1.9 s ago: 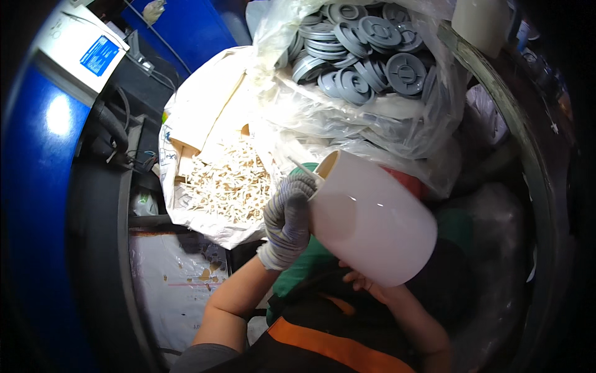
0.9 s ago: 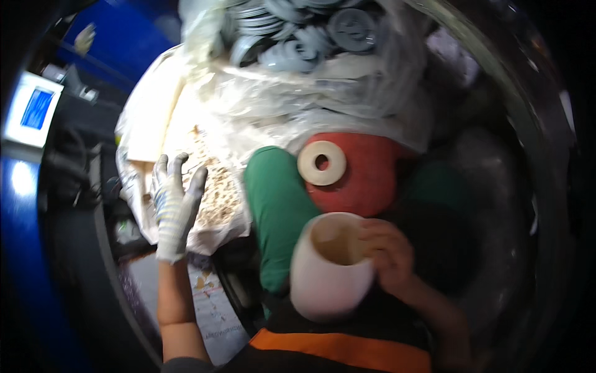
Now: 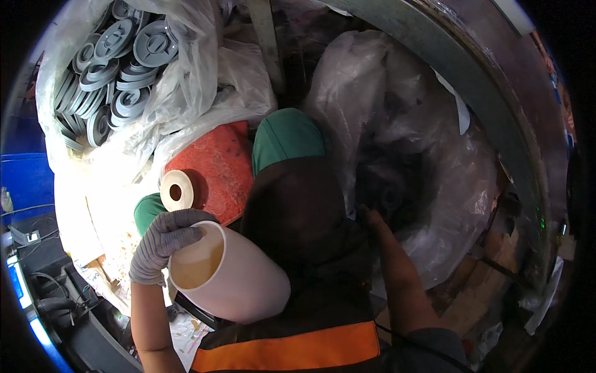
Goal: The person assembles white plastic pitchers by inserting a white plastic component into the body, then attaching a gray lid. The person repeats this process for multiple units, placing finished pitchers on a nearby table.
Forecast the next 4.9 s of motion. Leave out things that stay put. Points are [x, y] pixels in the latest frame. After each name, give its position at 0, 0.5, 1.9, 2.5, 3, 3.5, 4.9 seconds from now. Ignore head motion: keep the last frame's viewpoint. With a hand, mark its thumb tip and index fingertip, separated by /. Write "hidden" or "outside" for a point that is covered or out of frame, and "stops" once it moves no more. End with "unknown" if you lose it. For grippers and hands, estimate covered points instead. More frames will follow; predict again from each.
white pitcher body: [230, 274] [238, 274] [232, 297] [234, 304] [166, 211] [174, 210] [221, 201]
gray pitcher top with handle: hidden [386, 173] [210, 233] [219, 243] [164, 139] [165, 186] [208, 121]
beige ring-shaped tool: [176, 191] [176, 191] [176, 191] [176, 191] [143, 178] [128, 173] [178, 200]
left hand: [200, 235]/[209, 222] [216, 230]/[228, 216] [178, 262]/[215, 217] [177, 253]/[207, 211] [151, 170]/[133, 157] [147, 189]/[121, 127] [154, 175]/[148, 163]
right hand: [360, 203]/[368, 205] [385, 190]/[390, 169] [244, 214]/[239, 200] [244, 221]/[270, 236] [203, 150]/[222, 149] [209, 191]/[210, 159] [257, 147]/[264, 151]

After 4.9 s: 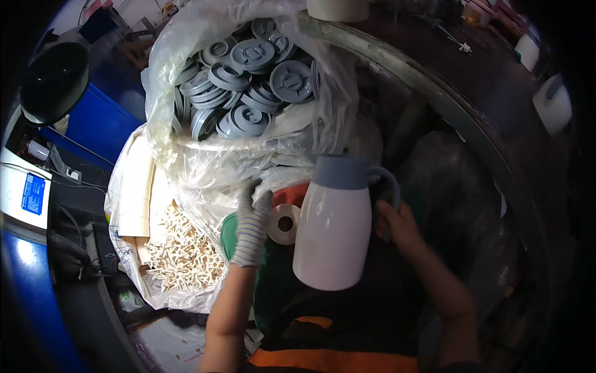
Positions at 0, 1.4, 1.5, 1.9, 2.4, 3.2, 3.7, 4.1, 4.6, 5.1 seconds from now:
white pitcher body: [332, 236] [255, 220] [257, 216] [282, 221] [252, 215] [236, 240] [238, 249] [263, 251] [284, 244] [306, 279]
gray pitcher top with handle: [343, 172] [196, 213] [203, 219] [230, 226] [196, 215] [171, 254] [170, 258] [196, 249] [197, 257] [271, 228]
gray round base cap: hidden hidden hidden hidden [338, 151] [320, 183] [338, 178] [319, 240] [354, 221] hidden
left hand: [271, 195]/[264, 182] [187, 215]/[206, 207] [195, 221]/[213, 213] [208, 217]/[225, 208] [194, 225]/[208, 213] [184, 252]/[202, 236] [182, 251]/[202, 236] [199, 241]/[218, 231] [187, 258]/[198, 238] [252, 237]/[254, 215]
right hand: [377, 203]/[377, 208] [303, 142]/[304, 142] [294, 130]/[294, 123] [327, 89]/[327, 88] [336, 118]/[339, 129] [325, 171]/[329, 157] [330, 190]/[332, 163] [321, 263]/[319, 218] [326, 228]/[317, 214] [341, 268]/[326, 271]

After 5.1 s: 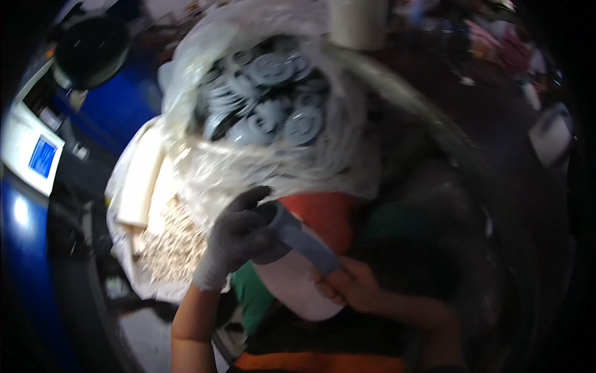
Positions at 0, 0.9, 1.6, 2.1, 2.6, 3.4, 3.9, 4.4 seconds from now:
white pitcher body: [300, 280] [542, 146] stops
white pitcher body: hidden hidden hidden [170, 321] [157, 313] [283, 309] [290, 322] [280, 319]
white plastic sprue: hidden hidden hidden hidden [149, 310] [246, 265] [262, 272] hidden
left hand: [259, 230]/[262, 211] [259, 217]/[265, 217] [151, 289]/[152, 287] [165, 340]/[165, 347] [145, 324]/[145, 327] [255, 281]/[261, 267] [277, 293]/[271, 292] [248, 269]/[252, 242]
right hand: [336, 266]/[321, 269] [535, 174]/[533, 178] [384, 231]/[382, 226] [368, 237]/[366, 233] [328, 251]/[325, 249] [335, 326]/[312, 288] [302, 300]/[301, 290] [278, 300]/[275, 286]

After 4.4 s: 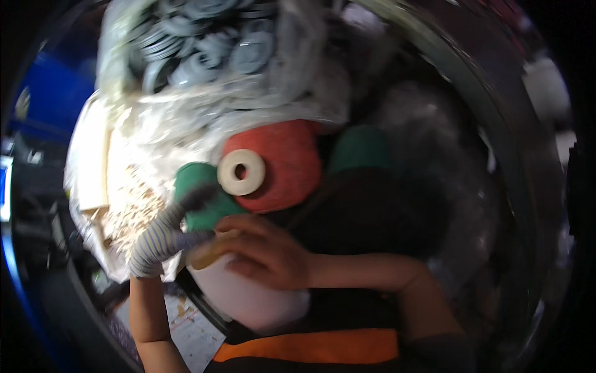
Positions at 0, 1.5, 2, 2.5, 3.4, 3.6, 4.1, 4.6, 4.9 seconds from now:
white pitcher body: [250, 289] [297, 259] [307, 259] [300, 261] [306, 275] [306, 278] [301, 273] [301, 284] [303, 287]
gray pitcher top with handle: hidden hidden [405, 180] [316, 170] [302, 206] [302, 209] [295, 203] [300, 217] [312, 225]
left hand: [202, 230]/[201, 194] [273, 210]/[282, 196] [292, 202]/[306, 188] [242, 169]/[298, 171] [289, 217]/[302, 191] [292, 225]/[301, 192] [274, 214]/[300, 193] [290, 241]/[303, 203] [259, 168]/[247, 138]
right hand: [241, 266]/[234, 249] [376, 245]/[380, 239] [433, 211]/[442, 187] [376, 172]/[357, 163] [350, 188]/[338, 179] [348, 192]/[337, 182] [339, 187]/[329, 178] [337, 199]/[345, 215] [355, 218]/[366, 228]

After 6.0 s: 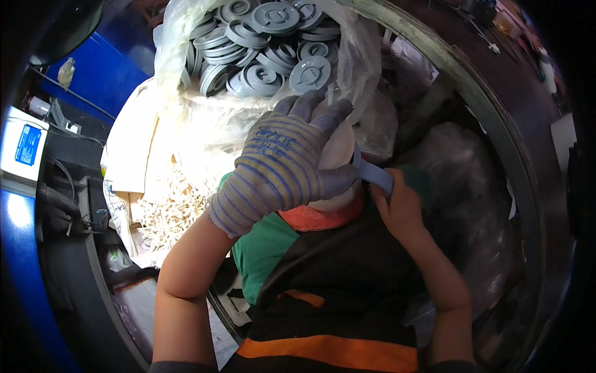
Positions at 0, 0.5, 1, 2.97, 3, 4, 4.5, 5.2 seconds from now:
beige ring-shaped tool: [333, 145] [351, 148] [261, 121] hidden hidden [310, 197] [301, 199] [291, 188]
gray round base cap: [310, 75] [310, 75] [310, 75] [340, 170] [342, 170] hidden hidden hidden
white pitcher body: [331, 196] [340, 198] [332, 187] [268, 180] [269, 180] [440, 221] hidden hidden
gray pitcher top with handle: [359, 166] [362, 172] [368, 132] [201, 185] [199, 185] [463, 112] hidden hidden
left hand: [349, 172]/[342, 99] [358, 173]/[360, 98] [274, 120]/[258, 95] [188, 183]/[206, 172] [184, 187]/[201, 172] [246, 139]/[268, 128] [308, 177]/[313, 173] [288, 183]/[293, 185]
right hand: [373, 188]/[380, 169] [371, 193]/[379, 174] [382, 172]/[379, 177] [331, 186]/[339, 146] [332, 178]/[338, 145] [480, 261]/[480, 221] unknown

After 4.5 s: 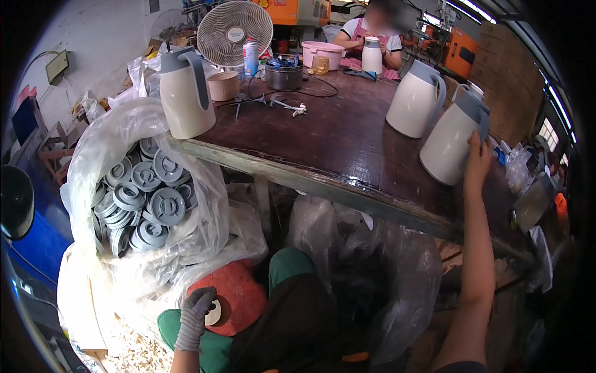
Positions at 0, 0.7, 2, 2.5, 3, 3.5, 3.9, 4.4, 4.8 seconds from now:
white pitcher body: [450, 147] [383, 84] hidden hidden hidden hidden hidden hidden hidden
gray pitcher top with handle: [472, 105] [393, 54] hidden hidden hidden hidden hidden hidden hidden
clear plastic bag of pitcher tops: [368, 266] [368, 266] [371, 269] [373, 259] [368, 262] [333, 274] [311, 284] stops
left hand: [210, 295]/[214, 291] [203, 305]/[208, 305] [196, 304]/[201, 305] [198, 303]/[203, 304] [198, 301]/[203, 302] [202, 301]/[206, 300] [159, 321]/[164, 314] outside outside
right hand: [475, 133]/[474, 134] [386, 138]/[394, 140] [403, 294]/[415, 293] [395, 280]/[408, 280] [385, 292]/[390, 291] [431, 241]/[434, 236] [429, 293]/[435, 289] [313, 264]/[319, 264] [257, 309]/[257, 309]

